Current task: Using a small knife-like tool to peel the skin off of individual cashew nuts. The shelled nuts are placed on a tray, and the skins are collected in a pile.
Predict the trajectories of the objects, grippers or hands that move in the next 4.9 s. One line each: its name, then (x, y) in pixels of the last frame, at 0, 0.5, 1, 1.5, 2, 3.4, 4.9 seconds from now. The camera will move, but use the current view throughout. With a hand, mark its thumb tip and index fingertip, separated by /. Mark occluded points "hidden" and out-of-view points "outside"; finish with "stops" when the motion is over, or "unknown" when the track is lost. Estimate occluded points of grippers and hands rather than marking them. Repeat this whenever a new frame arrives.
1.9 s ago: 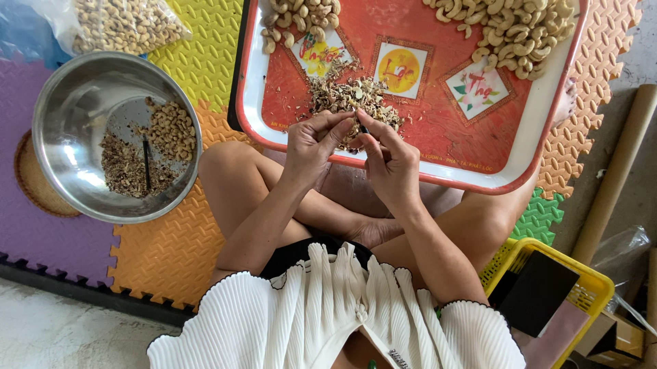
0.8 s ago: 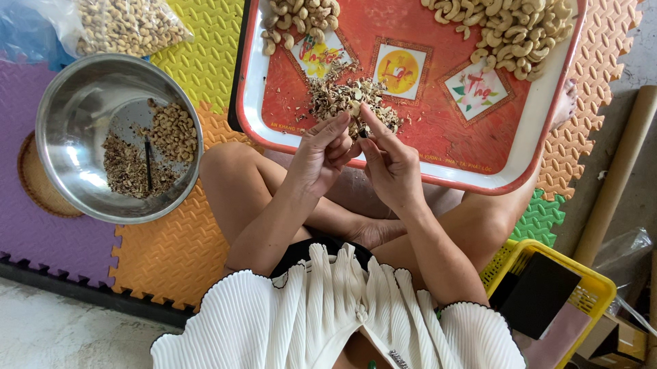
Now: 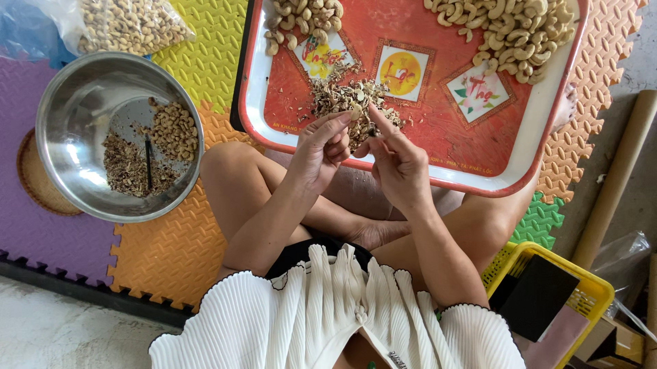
left hand: (347, 117)/(353, 111) (351, 123)/(353, 118) (352, 122)/(353, 116) (348, 122)/(351, 116) (351, 124)/(352, 121) (341, 115)/(348, 114) (368, 145)/(368, 138)
right hand: (374, 141)/(372, 110) (367, 144)/(365, 113) (366, 143)/(362, 113) (371, 140)/(364, 113) (367, 142)/(359, 116) (368, 146)/(367, 113) (378, 143)/(368, 120)

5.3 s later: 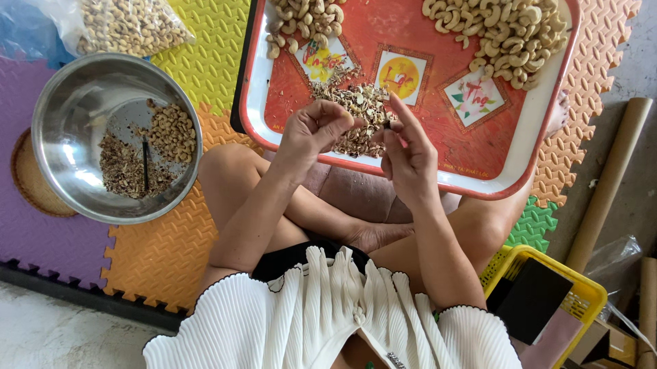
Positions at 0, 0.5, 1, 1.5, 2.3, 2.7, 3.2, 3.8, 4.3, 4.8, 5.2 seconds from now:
small black-handled peeling knife: (388, 125) (368, 136) (365, 140) (364, 139) (373, 139) (370, 135) (367, 138) (366, 140) (368, 136) (396, 132) (398, 135)
cashew nut: (358, 122) (346, 110) (350, 115) (350, 116) (355, 116) (353, 114) (355, 117) (353, 121) (355, 120) (360, 111) hidden
left hand: (352, 118)/(350, 119) (345, 112)/(343, 103) (347, 119)/(349, 109) (349, 120)/(349, 111) (354, 120)/(351, 111) (349, 115)/(350, 105) (349, 121)/(348, 115) (347, 125)/(348, 120) (348, 126)/(350, 121) (358, 111)/(352, 91) outside
right hand: (390, 136)/(391, 99) (370, 145)/(370, 113) (366, 147)/(365, 117) (366, 145)/(364, 115) (369, 145)/(366, 120) (370, 145)/(371, 113) (367, 146)/(368, 116) (361, 144)/(357, 115) (369, 143)/(363, 114) (383, 134)/(388, 122) (390, 136)/(398, 138)

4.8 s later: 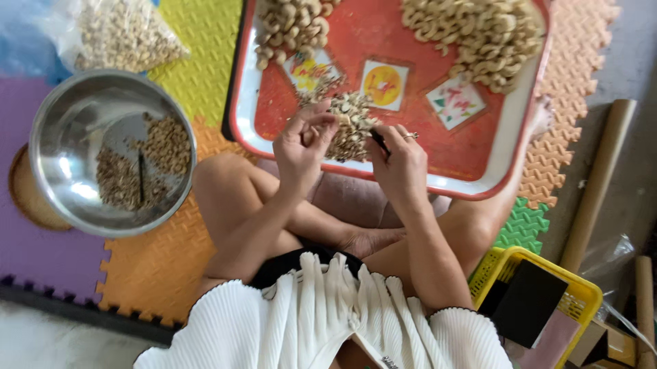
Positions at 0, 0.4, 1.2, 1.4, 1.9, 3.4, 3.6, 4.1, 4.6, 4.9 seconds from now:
small black-handled peeling knife: (378, 139) (382, 142) (363, 140) (363, 136) (358, 136) (353, 147) (345, 139) (353, 140) stops
cashew nut: hidden hidden (316, 121) (317, 123) (321, 114) (333, 122) (333, 126) (337, 121) (339, 128) (339, 132)
left hand: (339, 120)/(333, 102) (416, 9)/(411, 7) (307, 124)/(314, 111) (308, 124)/(320, 110) (315, 116)/(315, 103) (330, 129)/(325, 119) (330, 132)/(324, 121) (327, 126)/(330, 117) (330, 129)/(334, 123) (331, 133)/(335, 126)
right hand: (366, 141)/(369, 130) (374, 143)/(382, 145) (365, 150)/(359, 122) (368, 145)/(360, 116) (359, 145)/(354, 118) (344, 144)/(340, 118) (345, 147)/(343, 119) (352, 150)/(352, 117) stops

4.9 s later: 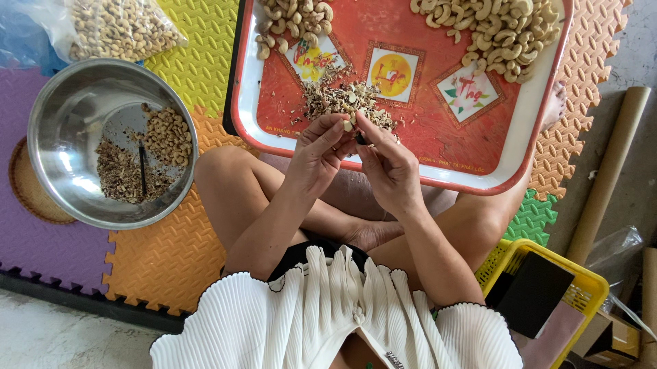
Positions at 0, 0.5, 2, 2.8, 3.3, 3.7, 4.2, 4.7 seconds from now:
small black-handled peeling knife: (362, 138) (363, 138) (389, 150) (496, 4) (447, 83) (454, 90) (459, 94) (407, 122)
cashew nut: (348, 124) (349, 127) (373, 132) hidden hidden hidden hidden hidden
cashew nut: hidden hidden hidden hidden hidden outside (370, 22) (382, 98)
left hand: (339, 126)/(344, 118) (339, 128)/(343, 119) (350, 129)/(358, 108) (349, 128)/(362, 114) outside outside (364, 36)/(373, 3) (372, 102)/(379, 86)
right hand: (362, 145)/(362, 112) (362, 146)/(361, 118) (381, 135)/(377, 108) outside (434, 77)/(432, 64) (440, 90)/(434, 74) (445, 93)/(439, 78) (398, 122)/(400, 89)

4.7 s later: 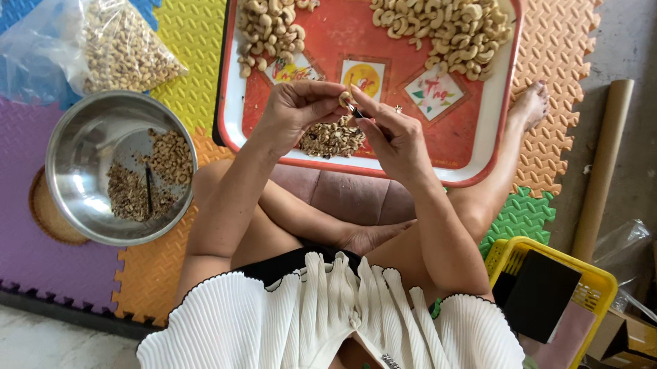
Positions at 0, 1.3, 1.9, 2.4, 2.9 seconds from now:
small black-handled peeling knife: (364, 117) (349, 121) (360, 123) (365, 128) (369, 133)
cashew nut: (346, 99) (333, 106) (333, 102) (322, 89) hidden
left hand: (337, 104)/(342, 89) (326, 109)/(329, 96) (327, 108)/(328, 97) (321, 95)/(316, 72) outside
right hand: (358, 118)/(353, 87) (343, 123)/(331, 98) (355, 120)/(332, 94) (362, 137)/(348, 113) (362, 142)/(342, 122)

